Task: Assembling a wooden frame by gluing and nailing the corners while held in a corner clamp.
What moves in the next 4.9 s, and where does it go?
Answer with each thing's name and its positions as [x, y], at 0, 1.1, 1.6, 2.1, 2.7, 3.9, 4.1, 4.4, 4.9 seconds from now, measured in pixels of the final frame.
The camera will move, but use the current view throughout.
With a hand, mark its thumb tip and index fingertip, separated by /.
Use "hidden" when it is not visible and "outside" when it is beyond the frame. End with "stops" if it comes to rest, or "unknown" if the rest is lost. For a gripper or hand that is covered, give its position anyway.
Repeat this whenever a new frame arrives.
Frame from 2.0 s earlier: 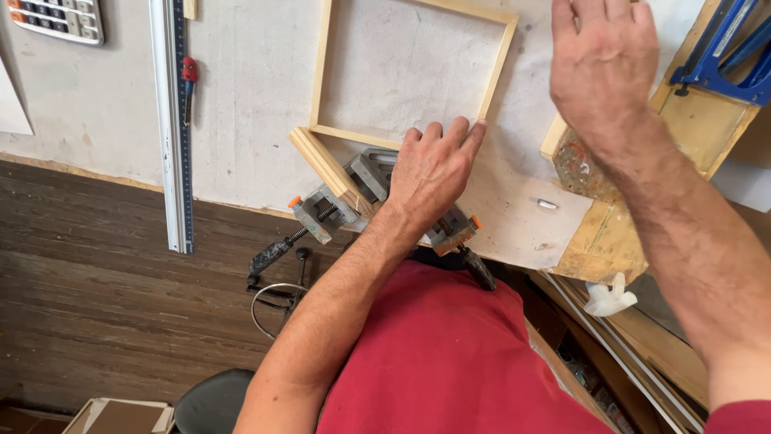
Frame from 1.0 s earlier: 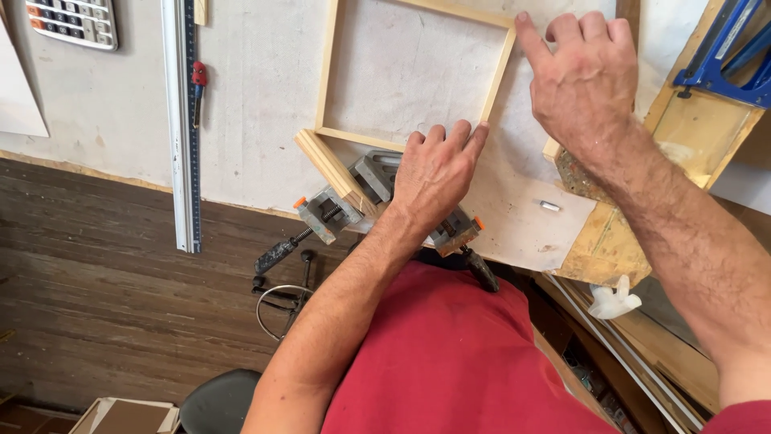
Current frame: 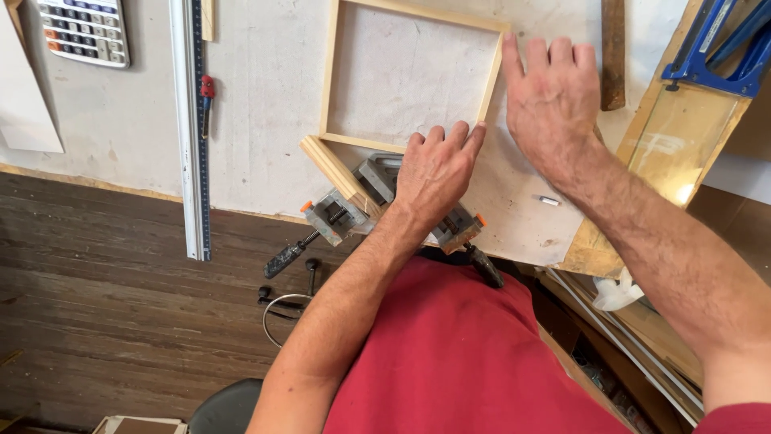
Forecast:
rectangular wooden frame: [412, 78] [410, 81] [416, 82] [417, 77] [414, 88] [420, 69] [423, 67] [427, 55] [427, 55]
left hand: [455, 150]/[477, 124] [455, 152]/[477, 124] [462, 150]/[481, 126] [455, 153]/[480, 124] [431, 177]/[435, 148] [304, 259]/[289, 238] [302, 259]/[285, 236] [303, 260]/[283, 238] [294, 220]/[313, 196]
right hand: [522, 76]/[511, 29] [504, 92]/[499, 42] unknown

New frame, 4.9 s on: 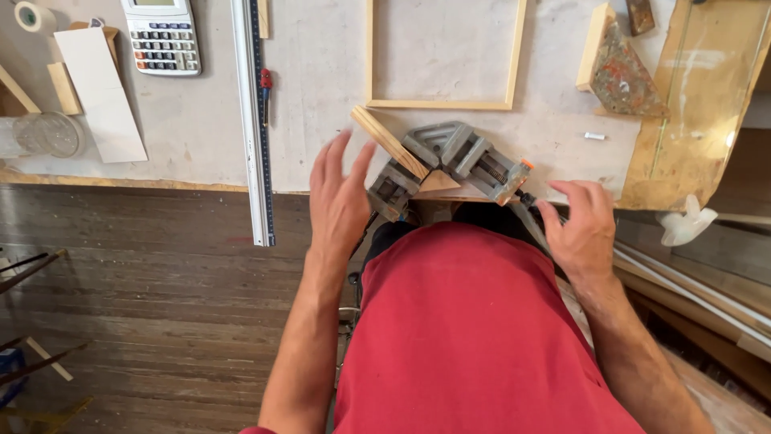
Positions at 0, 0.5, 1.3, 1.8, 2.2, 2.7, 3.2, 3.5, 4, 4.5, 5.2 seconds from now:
grey metal corner clamp: [443, 154] [445, 151] [437, 152] [431, 151] [434, 143] [452, 128] [463, 121] [467, 117] [468, 112] [454, 145] [504, 156]
paint-splattered triangular wooden block: [618, 72] [618, 72] [618, 72] [618, 72] [617, 56] [628, 37] [630, 36] [627, 34] [617, 25] [458, 126] [505, 125]
short mitred wooden strips: [389, 142] [403, 161] [446, 162] stops
left hand: [357, 171]/[373, 143] [402, 181]/[407, 150] [401, 194]/[388, 158] [397, 204]/[356, 164] [411, 221]/[396, 210] [431, 210]/[411, 200] [444, 201]/[420, 197] [450, 196]/[425, 192] [451, 196]/[429, 194] [444, 208]/[424, 210] [480, 210]/[455, 208]
right hand: [537, 200]/[548, 185] [502, 189]/[515, 160] [545, 185]/[571, 168] [566, 84]/[601, 44] [596, 89]/[636, 43] [654, 21]/outside [633, 86]/[662, 28] [632, 80]/[662, 26] [593, 63]/[646, 10] [510, 142]/[455, 101] [526, 151]/[522, 98]

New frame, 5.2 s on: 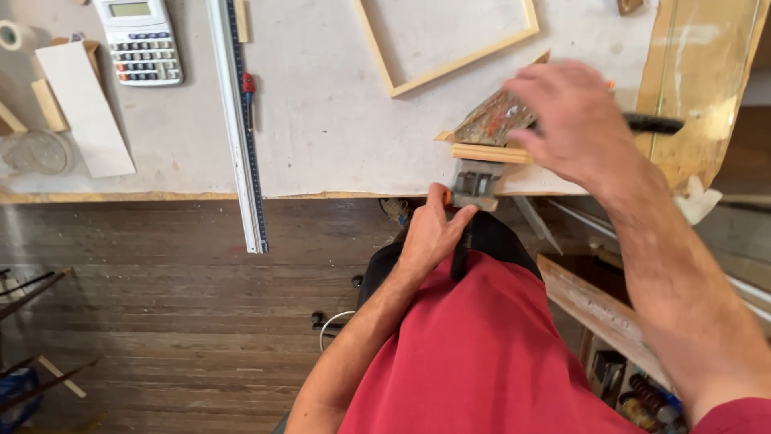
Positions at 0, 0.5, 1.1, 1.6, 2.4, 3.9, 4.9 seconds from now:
grey metal corner clamp: [494, 151] [532, 130] [519, 141] [524, 132] [507, 147] [502, 167] [503, 192]
paint-splattered triangular wooden block: [492, 118] [530, 91] [517, 92] [501, 111] [501, 111] [509, 123] [496, 136]
left hand: [472, 207]/[447, 206] [539, 130]/[508, 47] [530, 131]/[507, 55] [509, 218]/[515, 214] [476, 205]/[470, 178] [507, 165]/[499, 114] [501, 198]/[547, 183]
right hand: [514, 144]/[506, 90] [465, 252]/[480, 231] [490, 253]/[506, 250] [487, 255]/[506, 250] [499, 242]/[492, 236] [492, 235]/[491, 247] [494, 233]/[499, 244]

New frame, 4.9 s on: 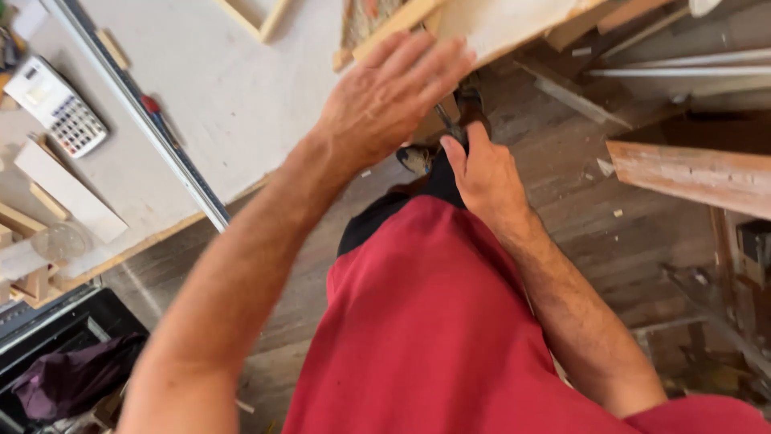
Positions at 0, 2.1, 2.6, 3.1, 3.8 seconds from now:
grey metal corner clamp: [440, 84] [427, 62] [424, 58] outside outside
paint-splattered triangular wooden block: [369, 18] hidden outside outside outside
right hand: [450, 138]/[470, 148] [467, 139]/[468, 135] [475, 121]/[449, 152] [460, 131]/[450, 142] [428, 144]/[440, 146]

